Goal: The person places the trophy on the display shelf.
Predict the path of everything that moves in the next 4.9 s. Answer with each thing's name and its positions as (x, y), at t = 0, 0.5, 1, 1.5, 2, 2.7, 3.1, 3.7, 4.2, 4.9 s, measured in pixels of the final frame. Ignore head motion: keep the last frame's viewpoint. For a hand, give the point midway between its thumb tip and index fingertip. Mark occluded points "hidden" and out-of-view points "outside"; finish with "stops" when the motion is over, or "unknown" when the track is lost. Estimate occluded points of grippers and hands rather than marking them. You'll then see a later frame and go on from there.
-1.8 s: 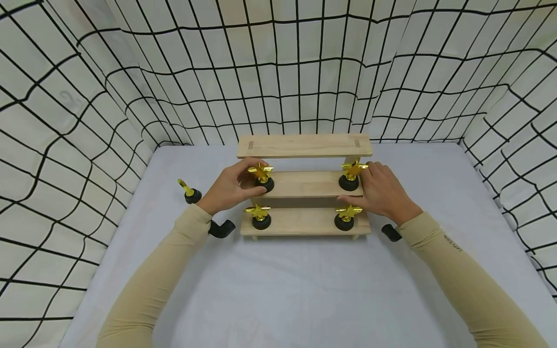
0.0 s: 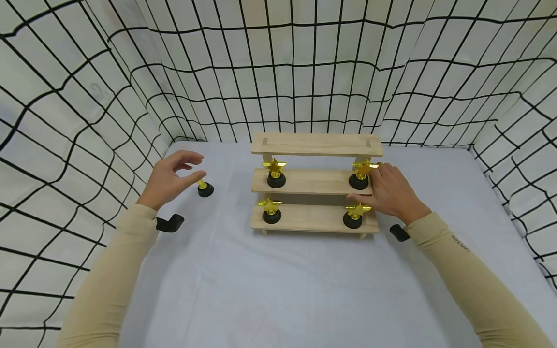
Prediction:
gold star trophy with black base: (203, 186) (203, 186) (203, 186) (203, 183) (203, 184) (202, 187) (202, 188) (197, 182) (196, 174) (205, 156)
left hand: (196, 166) (191, 173) (189, 175) (193, 178) (197, 182) (199, 188) (198, 191) (191, 183) (189, 174) (196, 156)

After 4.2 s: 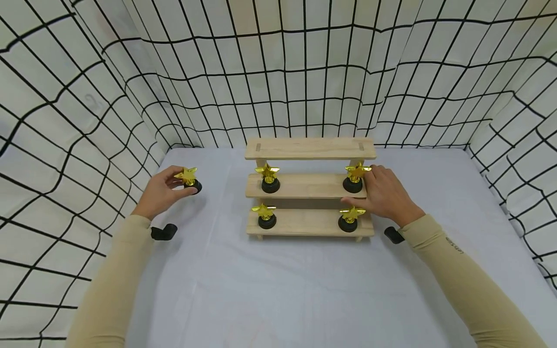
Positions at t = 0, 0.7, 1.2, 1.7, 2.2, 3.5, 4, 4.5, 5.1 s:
gold star trophy with black base: (190, 181) (197, 162) (206, 149) (219, 142) (237, 130) (281, 128) (293, 133) (302, 136) (307, 138)
left hand: (184, 180) (190, 162) (199, 152) (213, 143) (231, 132) (274, 129) (285, 134) (294, 137) (300, 138)

